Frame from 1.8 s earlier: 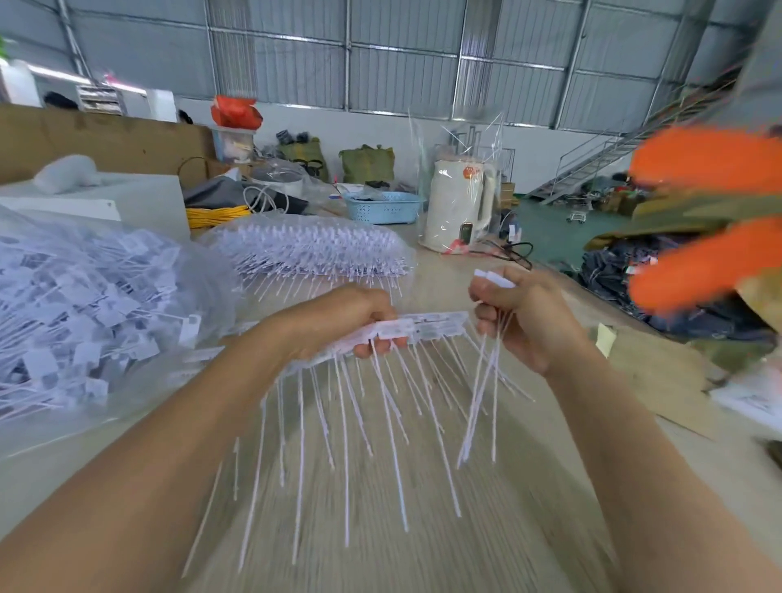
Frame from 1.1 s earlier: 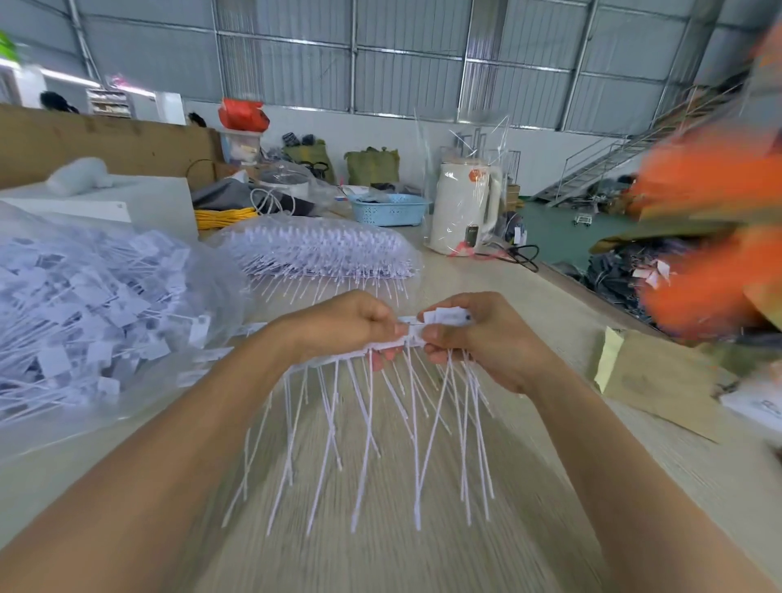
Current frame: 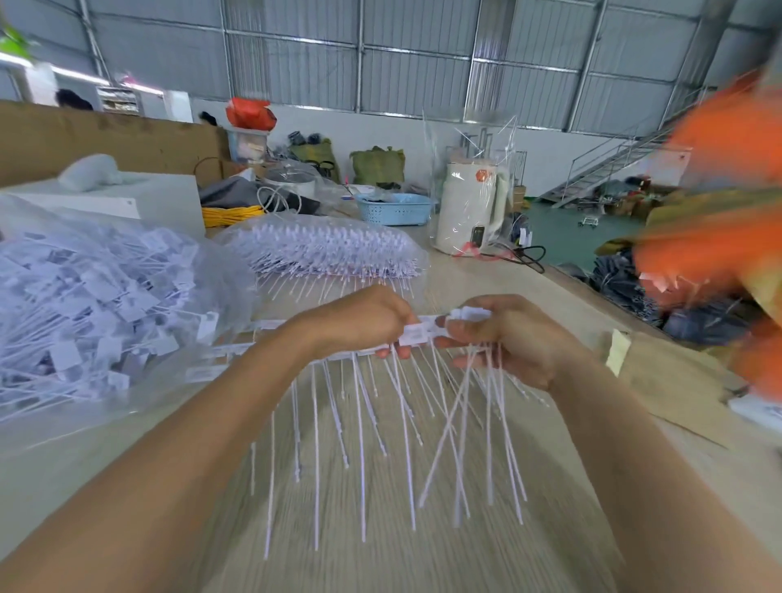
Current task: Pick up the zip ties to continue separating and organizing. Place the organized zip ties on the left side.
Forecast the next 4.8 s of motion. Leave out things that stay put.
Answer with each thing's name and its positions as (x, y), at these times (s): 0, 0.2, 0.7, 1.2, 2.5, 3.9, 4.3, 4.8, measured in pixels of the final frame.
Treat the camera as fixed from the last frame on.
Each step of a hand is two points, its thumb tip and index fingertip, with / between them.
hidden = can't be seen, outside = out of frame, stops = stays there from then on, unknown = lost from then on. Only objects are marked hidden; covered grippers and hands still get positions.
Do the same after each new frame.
white zip tie strip: (354, 352) (359, 353) (361, 349) (311, 342) (248, 390) (248, 390) (338, 381) (360, 365)
bunch of white zip ties: (477, 361) (453, 364) (454, 359) (551, 330) (79, 349) hidden hidden hidden
left hand: (390, 336)/(416, 349) (394, 349)/(421, 332) (421, 316)/(399, 341) (398, 295)/(372, 318) (35, 375)/(60, 381) (267, 350)/(296, 354) (368, 371)/(366, 376) (390, 351)/(395, 354)
right hand: (445, 332)/(446, 329) (424, 335)/(432, 333) (423, 331)/(429, 323) (534, 290)/(538, 284) (63, 320)/(74, 309) (356, 329)/(347, 333) (444, 371)/(431, 371) (446, 371)/(431, 373)

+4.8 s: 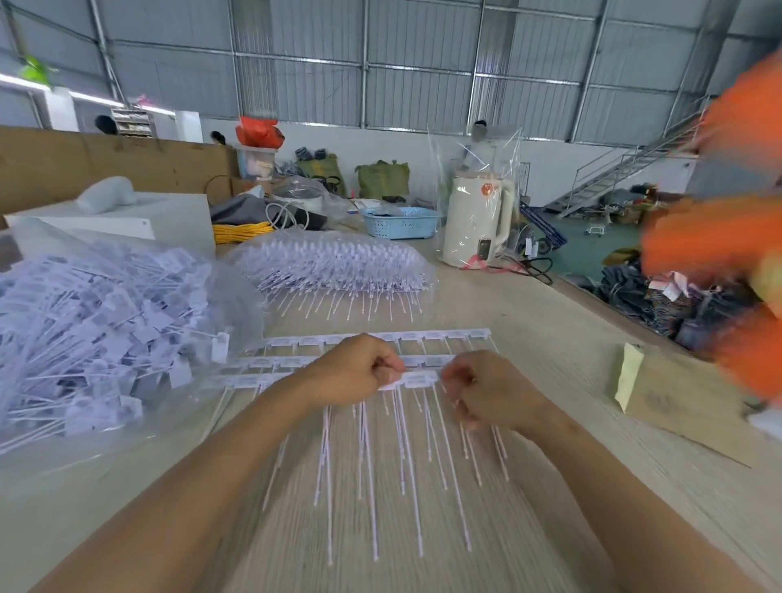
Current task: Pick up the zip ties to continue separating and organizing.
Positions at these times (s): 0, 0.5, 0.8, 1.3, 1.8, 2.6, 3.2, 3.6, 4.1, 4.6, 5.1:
white zip tie strip: (373, 385) (391, 371) (379, 391) (380, 388) (393, 393) (365, 375) (398, 357) (407, 360) (395, 365) (397, 333) hidden
bunch of white zip ties: hidden hidden (473, 381) (458, 398) (467, 390) (522, 380) (458, 383) (454, 392) (454, 402) (495, 364) (451, 379)
left hand: (401, 368)/(405, 371) (430, 338)/(422, 375) (431, 345)/(408, 365) (419, 329)/(423, 393) (414, 371)/(410, 388) (406, 350)/(401, 374) (418, 333)/(417, 344) (419, 336)/(414, 352) (420, 356)/(405, 367) (404, 341)/(417, 332) (426, 343)/(406, 299)
right hand: (457, 388)/(443, 390) (426, 352)/(429, 358) (434, 350)/(436, 354) (413, 363)/(419, 372) (426, 346)/(428, 355) (499, 327)/(499, 337) (433, 342)/(431, 350) (429, 354)/(427, 360) (439, 364)/(432, 360) (476, 320)/(472, 329) (438, 337)/(437, 345)

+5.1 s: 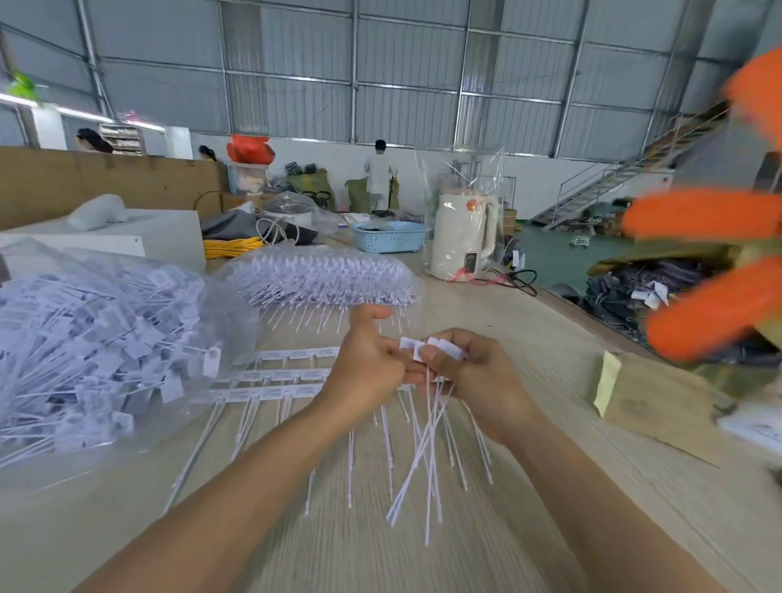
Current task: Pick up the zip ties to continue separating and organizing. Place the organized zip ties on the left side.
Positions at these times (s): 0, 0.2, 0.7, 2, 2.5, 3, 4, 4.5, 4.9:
white zip tie strip: (305, 391) (305, 391) (305, 391) (305, 391) (305, 391) (333, 388) (319, 412) (298, 417) (302, 417)
bunch of white zip ties: (436, 389) (441, 370) (409, 371) outside hidden hidden hidden hidden hidden
bunch of white zip ties: hidden hidden hidden hidden hidden hidden hidden (530, 388) (483, 403)
left hand: (412, 354)/(392, 312) (439, 348)/(417, 342) (401, 369)/(406, 409) outside (195, 360)/(202, 346) (412, 381)/(405, 384) (448, 358)/(440, 386) (452, 353)/(451, 375) (446, 376)/(452, 348)
right hand: (423, 348)/(423, 356) (440, 336)/(443, 346) (411, 330)/(404, 325) (125, 386)/(126, 355) (234, 403)/(228, 391) (480, 385)/(471, 379) (464, 371)/(461, 373) (506, 350)/(507, 352) (454, 374)/(456, 371)

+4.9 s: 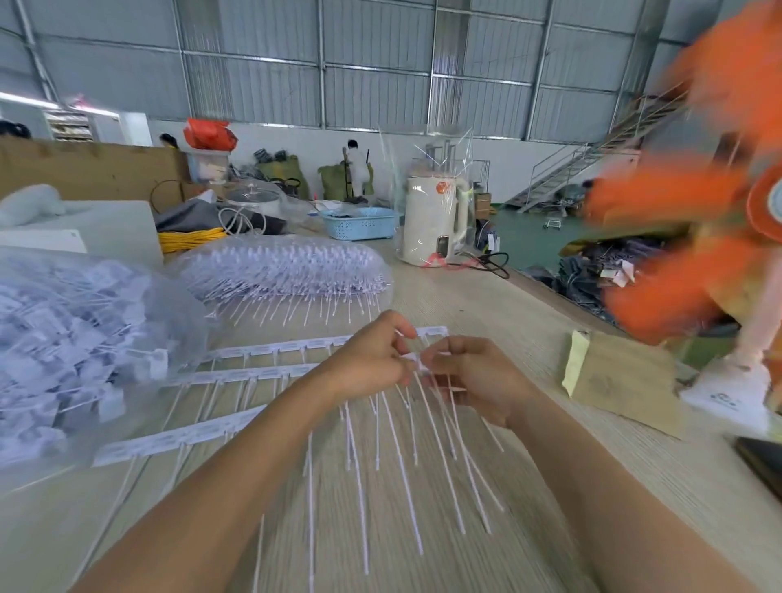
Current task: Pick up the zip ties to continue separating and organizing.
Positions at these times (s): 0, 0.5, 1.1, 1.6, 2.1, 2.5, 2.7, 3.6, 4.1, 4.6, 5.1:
white zip tie strip: (257, 418) (251, 420) (282, 411) (280, 410) (291, 406) (293, 411) (310, 416) (325, 402) (323, 397) (327, 404) (328, 394)
bunch of white zip ties: (450, 391) (456, 389) (496, 373) (457, 395) (451, 389) (494, 373) (478, 373) (455, 387) (498, 371) (450, 397) (450, 394)
left hand: (412, 366)/(417, 336) (411, 363)/(401, 383) (396, 353)/(414, 360) (415, 376)/(414, 349) (409, 357)/(402, 372) (407, 356)/(404, 366) (388, 379)/(416, 376) (407, 358)/(407, 375) (411, 353)/(408, 371) (395, 375)/(408, 377) (406, 357)/(395, 383)
right hand: (420, 363)/(421, 360) (421, 356)/(415, 364) (474, 327)/(471, 328) (418, 357)/(421, 361) (422, 356)/(420, 354) (475, 337)/(470, 332) (452, 335)/(450, 334) (426, 358)/(425, 350) (481, 332)/(479, 317) (420, 370)/(418, 370) (421, 372)/(416, 367)

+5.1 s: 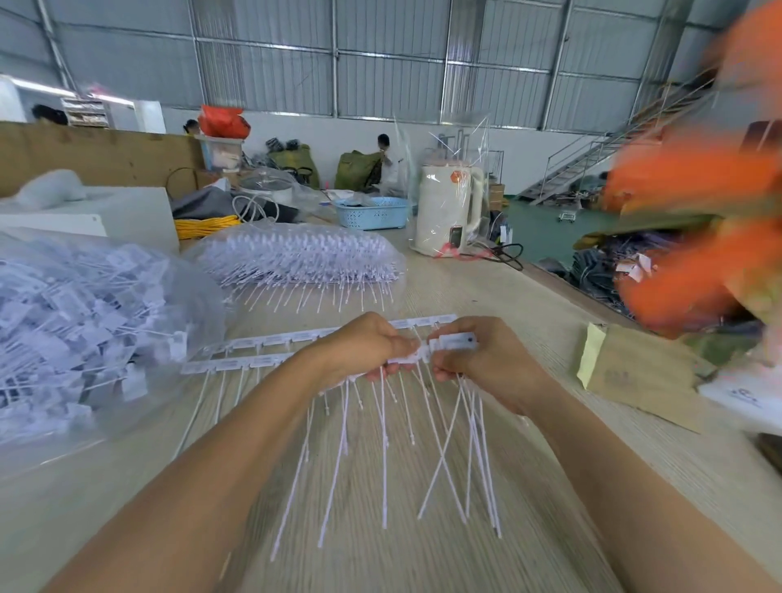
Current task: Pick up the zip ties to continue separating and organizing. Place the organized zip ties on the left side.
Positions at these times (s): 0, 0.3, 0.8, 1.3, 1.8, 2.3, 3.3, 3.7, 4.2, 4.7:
white zip tie strip: (342, 379) (332, 397) (345, 389) (351, 384) (357, 370) (341, 377) (293, 390) stops
bunch of white zip ties: (464, 381) (479, 373) (461, 384) (465, 377) (465, 381) (546, 316) (274, 348) outside outside hidden
left hand: (420, 344)/(410, 369) (420, 343)/(412, 360) (396, 373)/(418, 379) (419, 356)/(404, 379) (414, 347)/(397, 368) (390, 370)/(379, 386) (262, 366)/(260, 382) outside outside outside
right hand: (435, 359)/(430, 354) (460, 339)/(455, 334) (433, 356)/(432, 347) (434, 351)/(437, 343) (432, 362)/(431, 343) (537, 281)/(542, 270) (266, 306)/(259, 297) outside/(25, 343) (73, 357)/(87, 334) (90, 371)/(89, 338)

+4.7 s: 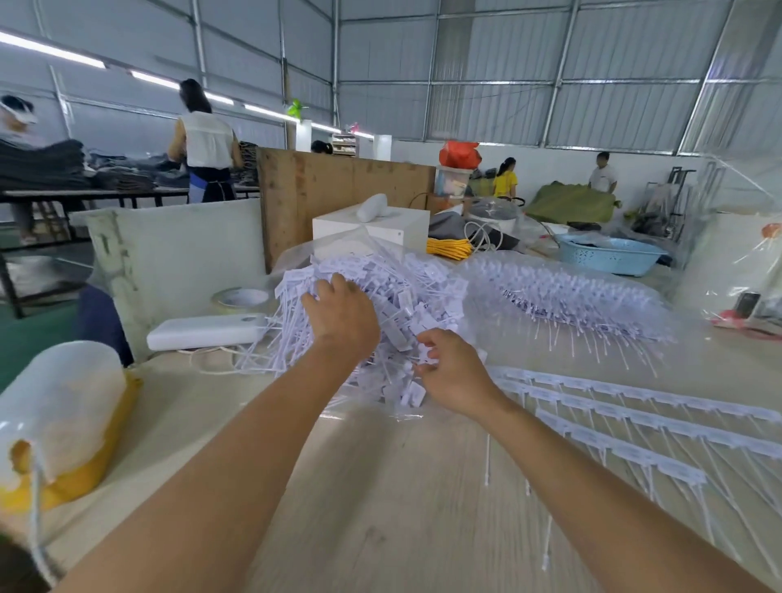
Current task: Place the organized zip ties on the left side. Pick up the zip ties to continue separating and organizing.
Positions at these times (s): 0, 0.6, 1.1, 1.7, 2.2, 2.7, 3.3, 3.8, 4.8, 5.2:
white zip tie strip: (605, 443) (626, 453) (661, 440) (665, 444) (678, 455) (689, 444) (685, 435) (715, 431) (694, 415) hidden
bunch of white zip ties: hidden hidden hidden outside (769, 514) (780, 500) outside outside outside outside
left hand: (356, 314)/(344, 287) (619, 434)/(636, 441) (697, 442)/(672, 445) (715, 435)/(716, 471) (700, 432)/(710, 461) (710, 432)/(720, 464) (690, 426)/(712, 458) (704, 427)/(710, 414) (704, 411)/(718, 417) (728, 414)/(745, 417)
right hand: (418, 360)/(416, 333) (731, 467)/(711, 469) (699, 458)/(712, 470) outside (706, 457)/(720, 459) (738, 449)/(728, 443) outside (750, 434)/(760, 444) outside (765, 429)/(751, 434)

